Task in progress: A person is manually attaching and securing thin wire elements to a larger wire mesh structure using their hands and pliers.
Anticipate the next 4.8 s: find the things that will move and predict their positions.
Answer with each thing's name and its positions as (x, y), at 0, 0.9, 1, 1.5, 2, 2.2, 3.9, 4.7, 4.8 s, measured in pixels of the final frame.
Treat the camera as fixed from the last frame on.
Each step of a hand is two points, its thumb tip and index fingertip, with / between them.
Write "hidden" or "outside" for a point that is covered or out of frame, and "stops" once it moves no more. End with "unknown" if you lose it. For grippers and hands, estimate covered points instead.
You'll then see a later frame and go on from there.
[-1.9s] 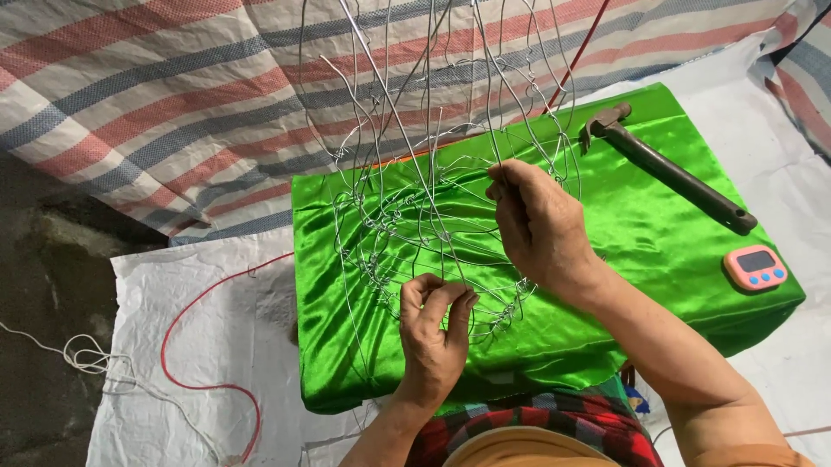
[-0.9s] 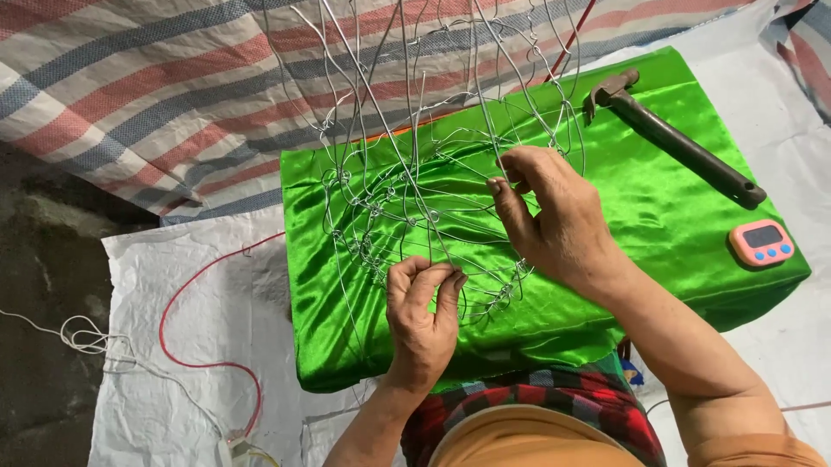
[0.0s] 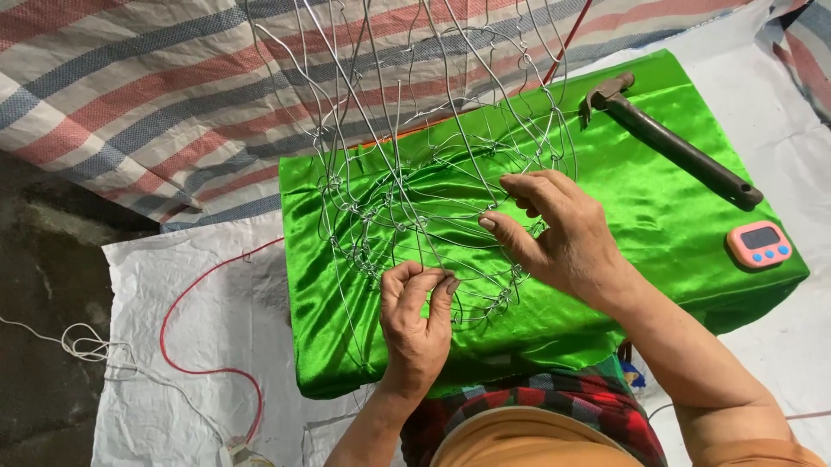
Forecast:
wire mesh basket frame: (439, 169) (441, 169) (440, 169) (440, 189) stops
long thin wire strand: (379, 140) (380, 140) (377, 144) (418, 163) (433, 174) (410, 179) (591, 275) (494, 335) (495, 331)
left hand: (457, 284)/(448, 273) (462, 284)/(450, 272) (462, 289)/(452, 278) (466, 288)/(458, 273) (485, 331)/(480, 315) (490, 337)/(485, 325) (486, 393)/(503, 384) (493, 400)/(504, 383) (482, 395)/(498, 379)
right hand: (488, 223)/(501, 182) (478, 231)/(489, 179) (480, 230)/(488, 183) (499, 244)/(510, 209) (444, 188)/(496, 116) (422, 188)/(472, 133) (584, 217)/(605, 192) (500, 275)/(482, 259) (504, 267)/(486, 251)

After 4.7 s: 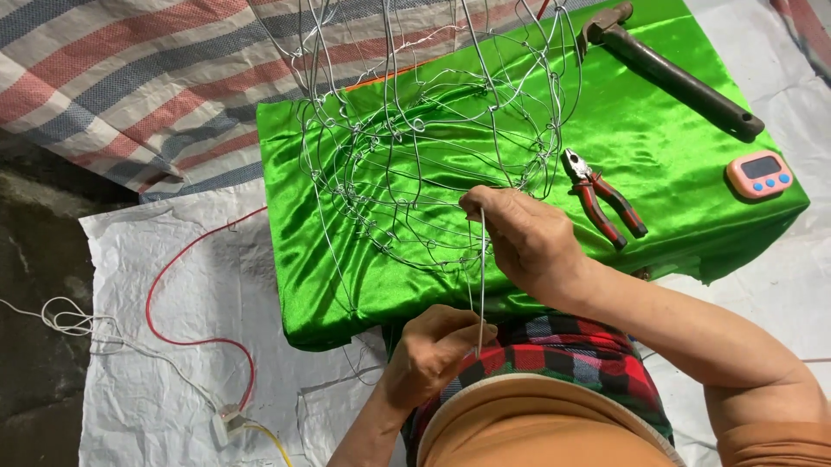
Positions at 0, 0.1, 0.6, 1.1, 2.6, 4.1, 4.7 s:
long thin wire strand: (483, 279) (484, 276) (511, 311) (489, 309) (455, 304) (468, 309) (474, 296)
left hand: (484, 348)/(494, 329) (473, 344)/(488, 325) (492, 369)/(497, 354) (489, 361)/(500, 350) (485, 339)/(501, 328) (469, 268)/(476, 259) (467, 253)/(477, 249)
right hand: (488, 216)/(468, 196) (493, 210)/(473, 189) (481, 236)/(476, 221) (477, 237)/(468, 218) (458, 270)/(457, 257) (490, 371)/(501, 368) (470, 312)/(467, 290)

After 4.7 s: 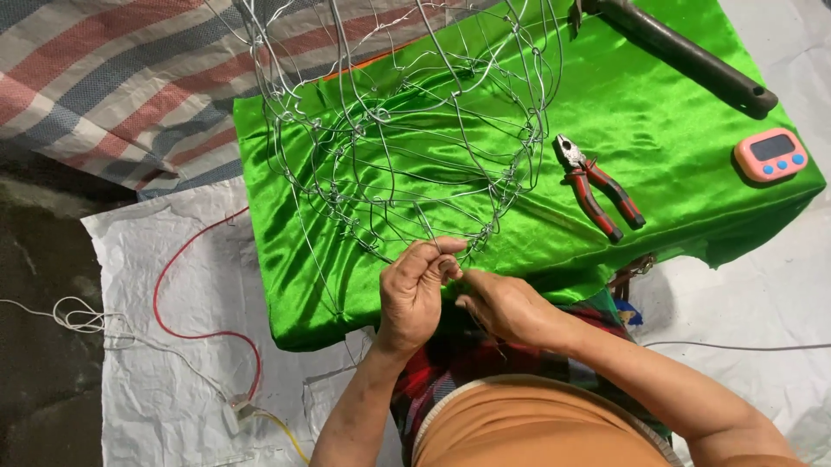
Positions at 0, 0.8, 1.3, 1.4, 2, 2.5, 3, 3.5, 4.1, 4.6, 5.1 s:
wire mesh basket frame: (409, 117) (406, 123) (414, 126) (411, 126) (405, 133) (405, 123) (411, 127) (410, 120) stops
long thin wire strand: (467, 292) (484, 290) (479, 280) (480, 288) (502, 320) (542, 356) (522, 342) (547, 366) (585, 349) (491, 367) (481, 408)
left hand: (453, 251)/(464, 246) (482, 284)/(486, 274) (470, 267)/(477, 264) (466, 263)/(473, 261) (439, 250)/(444, 240) (435, 241)/(433, 234) (440, 239)/(435, 232) (451, 243)/(431, 216) (454, 252)/(417, 230) (452, 249)/(424, 226) (454, 248)/(440, 230)
right hand: (467, 306)/(464, 283) (465, 290)/(463, 259) (486, 301)/(492, 302) (489, 308)/(498, 310) (536, 359)/(546, 357) (560, 372)/(572, 382) (540, 375)/(522, 353) (508, 359)/(507, 349) (547, 349)/(530, 347) (491, 368)/(484, 357) (459, 363)/(450, 327)

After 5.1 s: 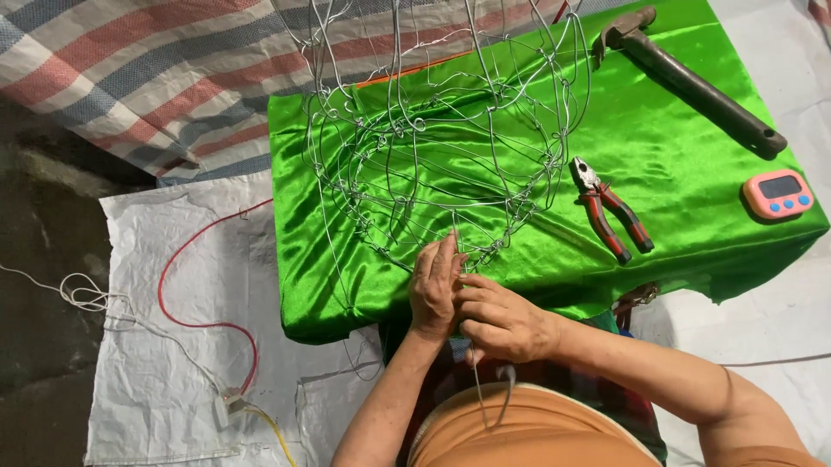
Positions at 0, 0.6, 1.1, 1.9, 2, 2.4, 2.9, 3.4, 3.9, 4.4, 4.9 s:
wire mesh basket frame: (441, 127) (446, 136) (442, 142) (445, 144) (444, 143) (444, 135) (450, 135) (451, 133) (453, 128) (470, 130) (460, 139)
long thin wire strand: (483, 409) (540, 367) (514, 330) (501, 366) (503, 365) (471, 365) (506, 332) (459, 316) (419, 271) (416, 283) (516, 245)
left hand: (467, 254)/(456, 234) (476, 254)/(463, 224) (457, 247)/(451, 227) (445, 247)/(446, 221) (451, 244)/(448, 219) (446, 237)/(438, 216) (452, 234)/(443, 217) (454, 235)/(444, 217) (452, 238)/(450, 221) (467, 236)/(468, 227) (464, 238)/(459, 220)
right hand: (467, 359)/(459, 325) (484, 362)/(471, 342) (478, 354)/(474, 350) (540, 414)/(542, 422) (531, 422)/(543, 433) (478, 413)/(477, 414) (512, 404)/(497, 367) (452, 389)/(453, 400) (390, 308)/(402, 345) (378, 360)/(389, 355) (490, 303)/(471, 296)

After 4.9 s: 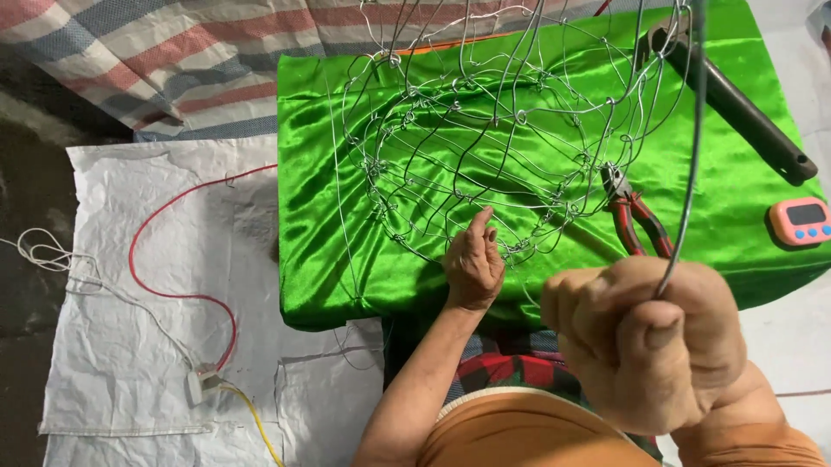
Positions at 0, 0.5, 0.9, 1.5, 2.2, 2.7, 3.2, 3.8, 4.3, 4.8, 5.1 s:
wire mesh basket frame: (500, 119) (493, 126) (479, 122) (443, 118) (483, 118) (493, 118) (484, 125) (484, 131) (493, 121) (493, 127) (497, 117)
long thin wire strand: (675, 259) (629, 218) outside outside (541, 217) (541, 193) (498, 216) (485, 178) (516, 143) (493, 90) (542, 83)
left hand: (490, 228)/(489, 208) (497, 239)/(500, 235) (496, 254)/(496, 245) (516, 251)/(499, 243) (507, 247)/(507, 237) (524, 241)/(509, 226) (507, 242)/(518, 234) (465, 211)/(482, 200) (502, 190)/(524, 184) (497, 132)/(517, 136) (527, 113)/(545, 126)
right hand: (646, 329)/(587, 312) (528, 231)/(538, 279) (682, 38)/outside (530, 5)/outside (521, 237)/(517, 222) (529, 237)/(520, 229) (502, 269)/(502, 246) (486, 264)/(492, 251) (494, 259)/(499, 244) (501, 258)/(497, 250) (500, 262)/(499, 256)

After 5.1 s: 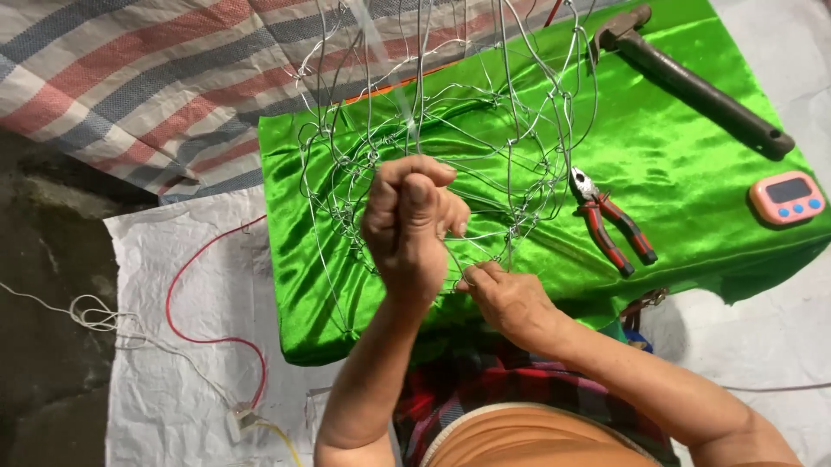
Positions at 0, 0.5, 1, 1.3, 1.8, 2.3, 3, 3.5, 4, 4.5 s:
wire mesh basket frame: (444, 145) (438, 139) (448, 147) (446, 141) (449, 144) (448, 143) (446, 141) (434, 153) (417, 146) (434, 143)
long thin wire strand: (415, 143) (364, 140) (395, 120) (408, 100) (420, 132) (434, 122) (455, 68) (443, 39) (426, 70) (625, 153)
left hand: (400, 174)/(435, 174) (377, 165)/(428, 193) (432, 145)/(452, 142) (463, 132)/(469, 111) (490, 290)/(467, 237) (473, 267)/(471, 243) (476, 263)/(477, 252) (475, 261)/(472, 253) (475, 265)/(473, 245) (479, 272)/(477, 251)
right hand: (469, 281)/(468, 275) (467, 284)/(462, 276) (474, 303)/(470, 293) (470, 299)/(468, 287) (493, 306)/(471, 277) (482, 294)/(474, 283) (482, 304)/(482, 284) (435, 59)/outside (415, 115)/(389, 105) (535, 263)/(543, 254)

